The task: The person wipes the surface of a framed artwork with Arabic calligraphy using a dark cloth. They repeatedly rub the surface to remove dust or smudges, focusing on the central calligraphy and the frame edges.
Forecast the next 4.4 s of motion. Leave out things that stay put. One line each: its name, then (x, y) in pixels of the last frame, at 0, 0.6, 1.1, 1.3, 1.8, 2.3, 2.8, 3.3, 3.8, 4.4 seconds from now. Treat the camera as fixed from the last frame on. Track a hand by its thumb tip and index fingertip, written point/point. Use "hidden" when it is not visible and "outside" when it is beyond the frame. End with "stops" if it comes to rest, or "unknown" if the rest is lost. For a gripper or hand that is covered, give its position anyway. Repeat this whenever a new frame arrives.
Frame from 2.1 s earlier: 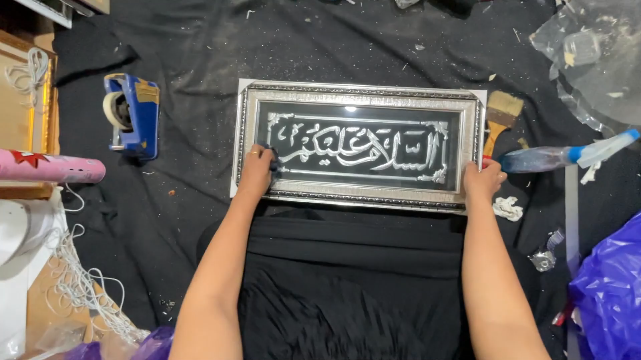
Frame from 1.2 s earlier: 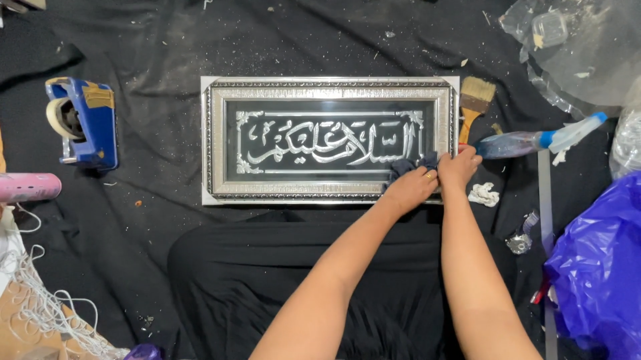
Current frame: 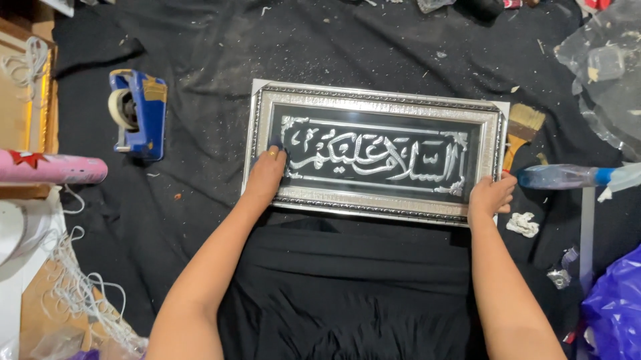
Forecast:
dark wiping cloth: (280, 155) (277, 117) (408, 132) (443, 139) (456, 141) (443, 185) (357, 172) (278, 164) (457, 186) (342, 164)
left hand: (275, 166)/(281, 160) (290, 114)/(287, 102) (424, 137)/(426, 122) (464, 142)/(469, 131) (469, 158)/(483, 140) (463, 202)/(468, 199) (364, 189)/(371, 187) (277, 176)/(285, 163) (460, 191)/(463, 188) (344, 178)/(349, 177)

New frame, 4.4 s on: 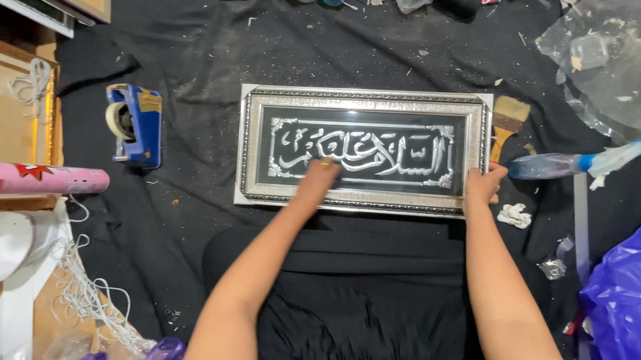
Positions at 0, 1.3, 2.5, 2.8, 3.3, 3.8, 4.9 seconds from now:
dark wiping cloth: (330, 164) (366, 117) (416, 176) (319, 169) (322, 171) (428, 159) (370, 121)
left hand: (333, 177)/(338, 177) (369, 134)/(370, 123) (431, 195)/(433, 194) (326, 187)/(332, 185) (334, 167)/(329, 168) (426, 173)/(428, 169) (383, 130)/(380, 132)
right hand: (476, 172)/(490, 167) (479, 161)/(493, 160) (492, 158)/(490, 160) (494, 157)/(493, 158) (487, 155)/(490, 159) (486, 156)/(491, 160) (482, 157)/(495, 160)

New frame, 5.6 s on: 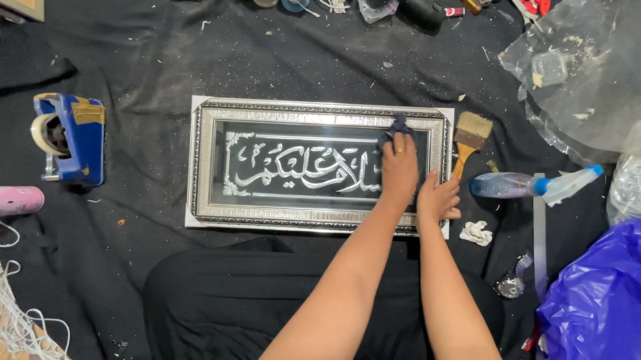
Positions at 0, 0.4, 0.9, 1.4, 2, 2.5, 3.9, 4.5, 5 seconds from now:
dark wiping cloth: (397, 130) (348, 130) (224, 118) (240, 123) (416, 137) (408, 197) (270, 214) (336, 229) (235, 191)
left hand: (411, 148)/(407, 135) (343, 150)/(349, 141) (222, 133)/(223, 125) (257, 137)/(241, 127) (427, 152)/(429, 141) (421, 209)/(421, 209) (263, 207)/(261, 180) (329, 220)/(326, 213) (243, 199)/(232, 184)
right hand: (435, 171)/(451, 177) (444, 172)/(451, 177) (439, 171)/(453, 177) (439, 170)/(453, 176) (454, 168)/(454, 174) (461, 167)/(461, 174) (390, 190)/(395, 184) (354, 226)/(357, 215) (365, 224)/(361, 212)

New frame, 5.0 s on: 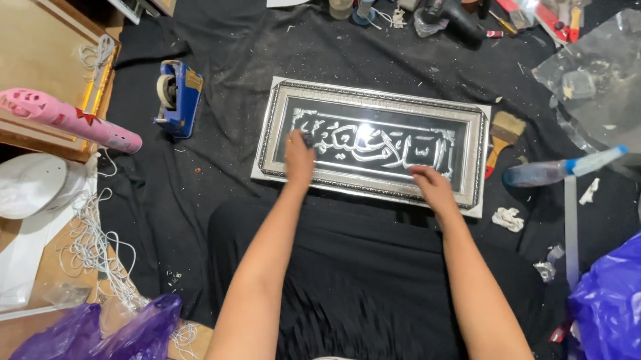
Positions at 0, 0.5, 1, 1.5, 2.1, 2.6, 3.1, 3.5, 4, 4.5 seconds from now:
dark wiping cloth: (303, 142) (279, 146) (290, 149) (285, 151) (295, 97) (370, 102) (462, 120) (461, 162) (450, 123) (445, 125)
left hand: (308, 150)/(302, 136) (291, 156)/(293, 145) (308, 149)/(312, 149) (275, 162)/(286, 155) (295, 100)/(297, 97) (377, 110)/(379, 103) (471, 135)/(477, 126) (458, 180)/(466, 169) (452, 142)/(458, 125) (468, 131)/(469, 127)
right hand: (412, 176)/(408, 168) (506, 153)/(497, 149) (485, 165)/(483, 169) (474, 161)/(487, 166) stops

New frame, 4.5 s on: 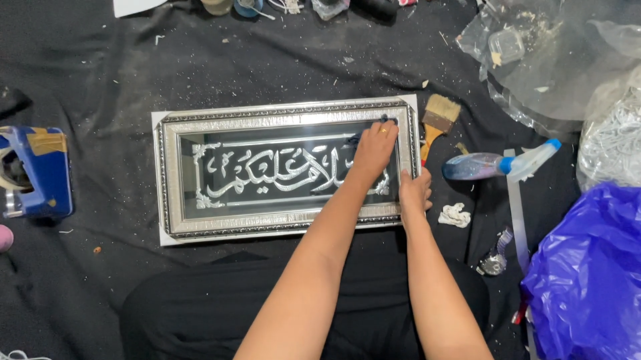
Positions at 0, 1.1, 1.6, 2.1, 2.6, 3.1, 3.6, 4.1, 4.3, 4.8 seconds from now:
dark wiping cloth: (369, 132) (366, 177) (382, 138) (366, 191) (334, 190) (364, 192) (263, 196) (222, 189) (246, 188) (189, 187)
left hand: (395, 136)/(395, 130) (392, 187)/(397, 186) (377, 144)/(383, 128) (398, 198)/(397, 198) (343, 199)/(348, 201) (386, 200)/(389, 198) (264, 213)/(274, 208) (224, 193)/(223, 194) (271, 205)/(275, 201) (192, 196)/(198, 193)

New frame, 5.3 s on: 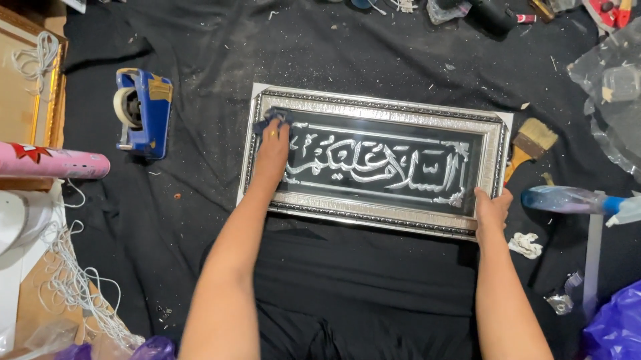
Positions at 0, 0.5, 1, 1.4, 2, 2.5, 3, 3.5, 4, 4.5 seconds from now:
dark wiping cloth: (270, 121) (281, 117) (465, 146) (290, 128) (450, 174) (288, 164) (423, 189) (296, 173) (446, 191) (323, 183)
left hand: (279, 142)/(285, 126) (308, 127)/(299, 121) (480, 172)/(491, 153) (297, 147)/(302, 131) (444, 191)/(464, 184) (309, 171)/(303, 154) (419, 206)/(433, 206) (288, 185)/(295, 183) (455, 206)/(464, 206) (313, 196)/(322, 197)

